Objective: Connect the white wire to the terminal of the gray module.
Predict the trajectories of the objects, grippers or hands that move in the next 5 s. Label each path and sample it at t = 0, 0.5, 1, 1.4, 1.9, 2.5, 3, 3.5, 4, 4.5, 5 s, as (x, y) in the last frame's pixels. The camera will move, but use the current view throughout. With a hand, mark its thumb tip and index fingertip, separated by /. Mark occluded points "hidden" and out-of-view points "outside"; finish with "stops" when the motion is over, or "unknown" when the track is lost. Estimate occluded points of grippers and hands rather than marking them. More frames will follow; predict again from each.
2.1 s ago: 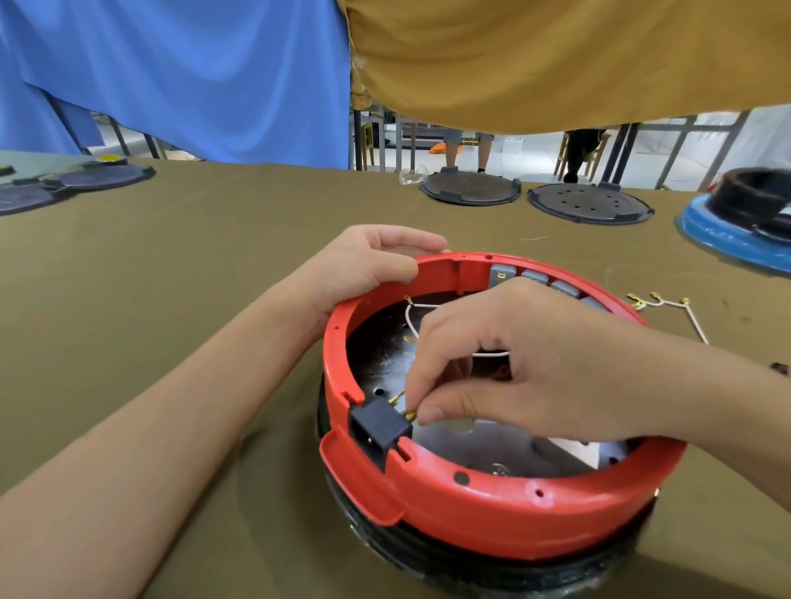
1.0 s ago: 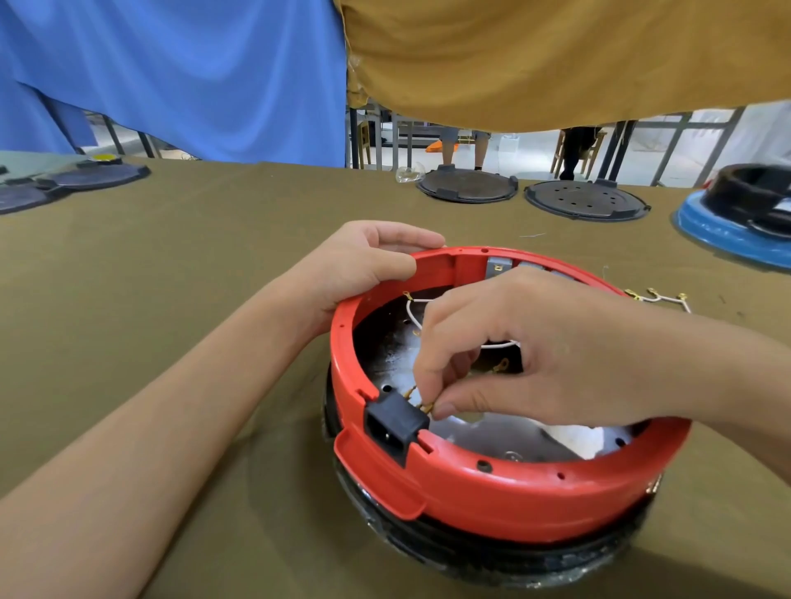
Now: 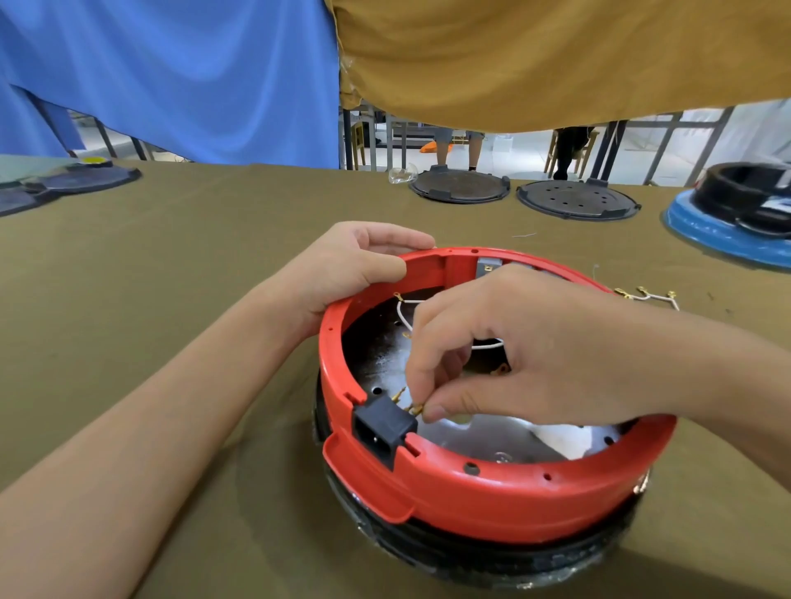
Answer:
round red and black cooker housing: (489, 417) (485, 413) (442, 399) (439, 372) (450, 378) (456, 383) (462, 399) (464, 402) (465, 400) (469, 401) (497, 404)
short white wire with brass terminals: hidden hidden (600, 294) (589, 276) (568, 240) (518, 233) (481, 264) (459, 283) (458, 284) (506, 271) (502, 306)
short white wire with brass terminals: (460, 389) (543, 430) stops
left hand: (394, 285)/(434, 255) (389, 286)/(432, 255) (393, 287)/(439, 252) (358, 274)/(407, 232) (382, 260)/(420, 241) (384, 255)/(421, 240) (408, 263)/(433, 247) (451, 265)/(456, 254) (452, 257)/(459, 232) (412, 258)/(433, 241) (410, 270)/(429, 261)
right hand: (418, 412)/(421, 410) (479, 284)/(471, 290) (587, 259)/(590, 264) (586, 279)/(593, 289) (560, 232)/(551, 232) (514, 234)/(502, 215) (479, 279)/(472, 258) (445, 288)/(454, 277) (449, 283)/(450, 292) (487, 255)/(486, 266) (477, 285)/(490, 301)

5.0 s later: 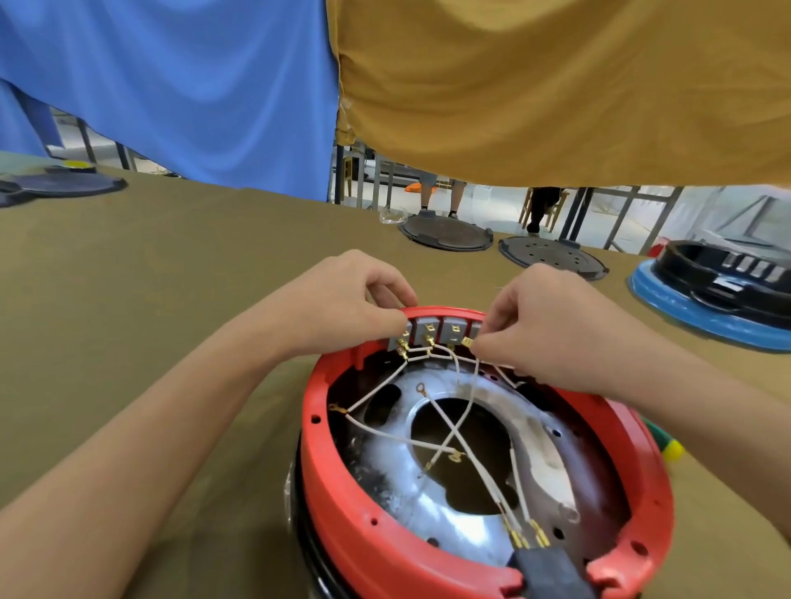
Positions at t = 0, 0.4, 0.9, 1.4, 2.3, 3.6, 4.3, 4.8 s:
round red and black cooker housing: (482, 459) (484, 462) (487, 460) (487, 461) (488, 464) (492, 465) (493, 467) (501, 466)
short white wire with brass terminals: (492, 362) (467, 359) (457, 360) (456, 362) (456, 368) (461, 366) stops
left hand: (405, 318)/(423, 310) (412, 321)/(430, 317) (411, 320)/(431, 316) (411, 319)/(431, 319) (415, 322)/(431, 322) stops
right hand: (469, 339)/(480, 355) (464, 351)/(472, 365) (462, 349)/(469, 367) (461, 344)/(471, 364) (458, 359)/(467, 386) (461, 363)/(471, 374) (465, 365)/(449, 362) (472, 350)/(477, 359)

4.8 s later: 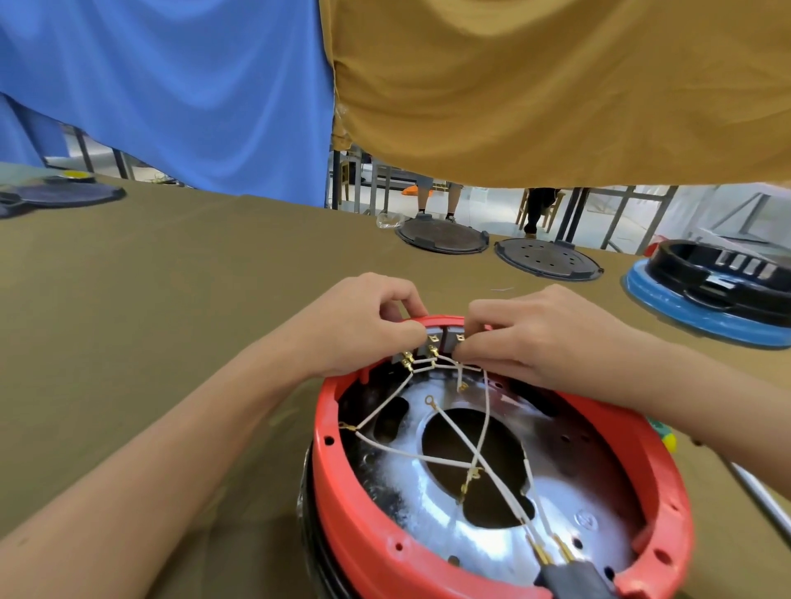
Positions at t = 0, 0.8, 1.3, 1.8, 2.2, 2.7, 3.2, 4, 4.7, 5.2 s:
round red and black cooker housing: (497, 464) (500, 465) (498, 467) (494, 467) (491, 471) (453, 449) (457, 449) (481, 448) stops
white jumper wire with multiple brass terminals: hidden hidden hidden hidden hidden hidden (548, 307) (470, 258) (443, 267) (475, 270)
left hand: (416, 329)/(428, 329) (421, 331)/(432, 329) (414, 342)/(465, 369) (426, 334)/(450, 321) (423, 337)/(440, 318) (404, 316)/(426, 313) (411, 314)/(433, 310) (427, 266)/(432, 262) (435, 251)/(451, 245) (420, 256)/(432, 265)
right hand: (467, 351)/(473, 360) (461, 380)/(457, 373) (470, 378)/(460, 380) (469, 362)/(478, 368) (487, 319)/(479, 311) (510, 343)/(516, 334) (557, 291)/(560, 283) (481, 268)/(475, 253) (449, 298)/(448, 274) (491, 273)/(482, 261)

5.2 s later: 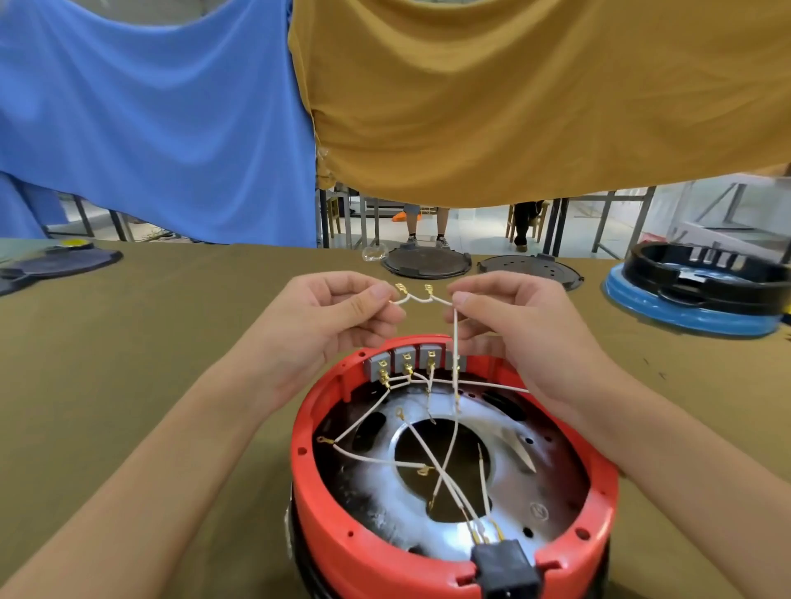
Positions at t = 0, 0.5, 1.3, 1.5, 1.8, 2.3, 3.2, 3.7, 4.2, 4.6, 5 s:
round red and black cooker housing: (452, 472) (452, 472) (466, 480) (470, 474) (471, 474) (469, 479) stops
white jumper wire with multiple brass terminals: (440, 301) (454, 320) (439, 377) (437, 377) (437, 377) (436, 376) (432, 375) (429, 381) (423, 383) stops
left hand: (386, 296)/(399, 302) (407, 327)/(410, 326) (385, 328)/(399, 332) (381, 335)/(399, 338) (382, 336)/(401, 340) (383, 335)/(402, 341) (384, 340)/(398, 342) (408, 365)/(409, 369) (401, 386)/(397, 386) stops
right hand: (457, 302)/(448, 292) (449, 340)/(455, 320) (407, 368)/(404, 366) (396, 379)/(399, 382) (398, 379)/(401, 382) (396, 378)/(399, 381) (407, 347)/(402, 349) (406, 377)/(417, 381) (409, 378)/(409, 364) (411, 383)/(404, 371) (409, 379)/(406, 376)

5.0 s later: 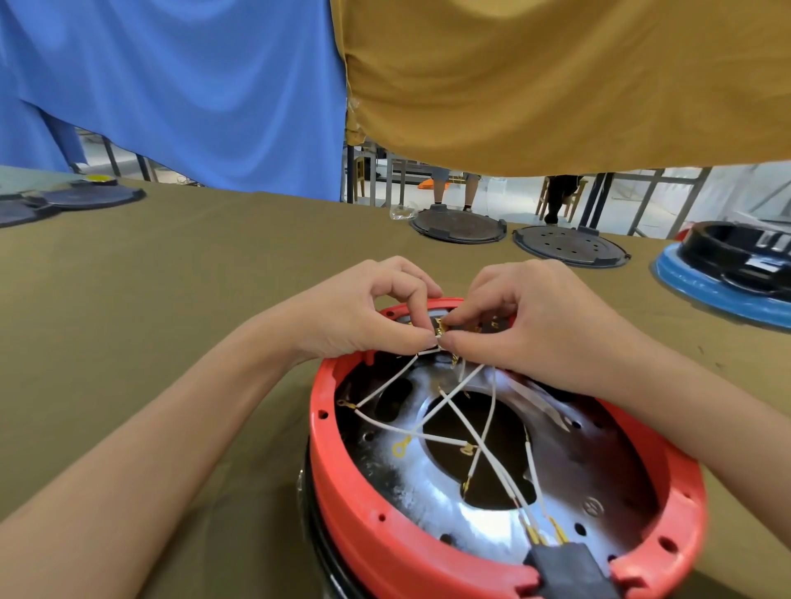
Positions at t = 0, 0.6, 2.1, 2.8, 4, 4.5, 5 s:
left hand: (433, 344)/(426, 343) (434, 341)/(427, 341) (438, 343)/(454, 281) (464, 347)/(458, 350) stops
right hand: (442, 338)/(438, 335) (438, 336)/(441, 331) (466, 338)/(468, 325) (462, 345)/(476, 315) (464, 343)/(476, 309) stops

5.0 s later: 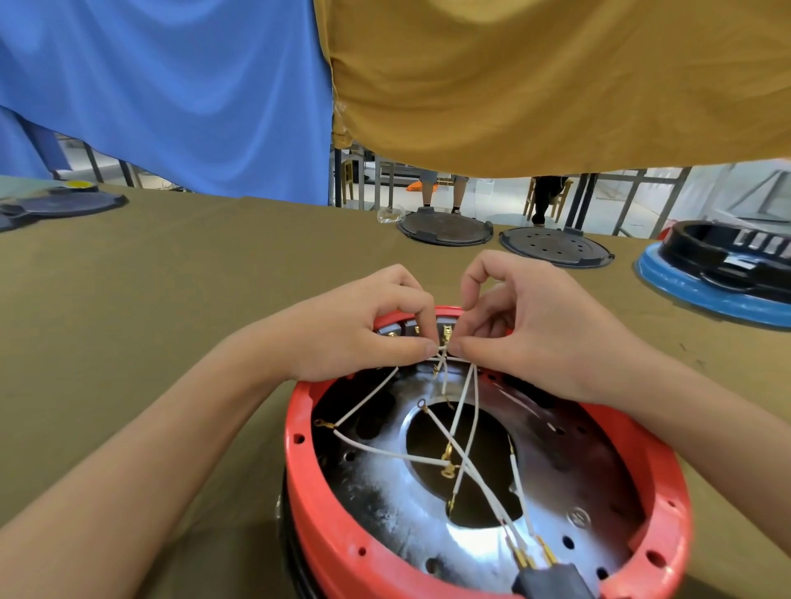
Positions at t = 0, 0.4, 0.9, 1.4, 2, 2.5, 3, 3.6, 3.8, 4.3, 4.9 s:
round red and black cooker housing: (483, 462) (483, 462) (480, 462) (480, 463) (464, 452) stops
white jumper wire with multiple brass terminals: (450, 348) (450, 348) (449, 346) (450, 344) (434, 330) (435, 334) (436, 336) (437, 338) (437, 337) (441, 334) (444, 335)
left hand: (445, 352)/(441, 356) (445, 349)/(442, 350) (444, 344)/(449, 307) (443, 338)/(448, 308) (422, 330)/(437, 298) (435, 337)/(439, 331) (436, 339)/(440, 334) (436, 341)/(441, 337) (436, 340)/(441, 337) (438, 329)/(445, 307) (451, 326)/(457, 302)
right hand: (451, 349)/(464, 311) (451, 344)/(472, 307) (446, 338)/(467, 295) (449, 334)/(470, 297) (484, 338)/(487, 328) (436, 330)/(458, 351) (428, 332)/(456, 355) (436, 341)/(456, 356) (439, 337)/(456, 356) (455, 326)/(452, 342) (458, 323)/(445, 312)

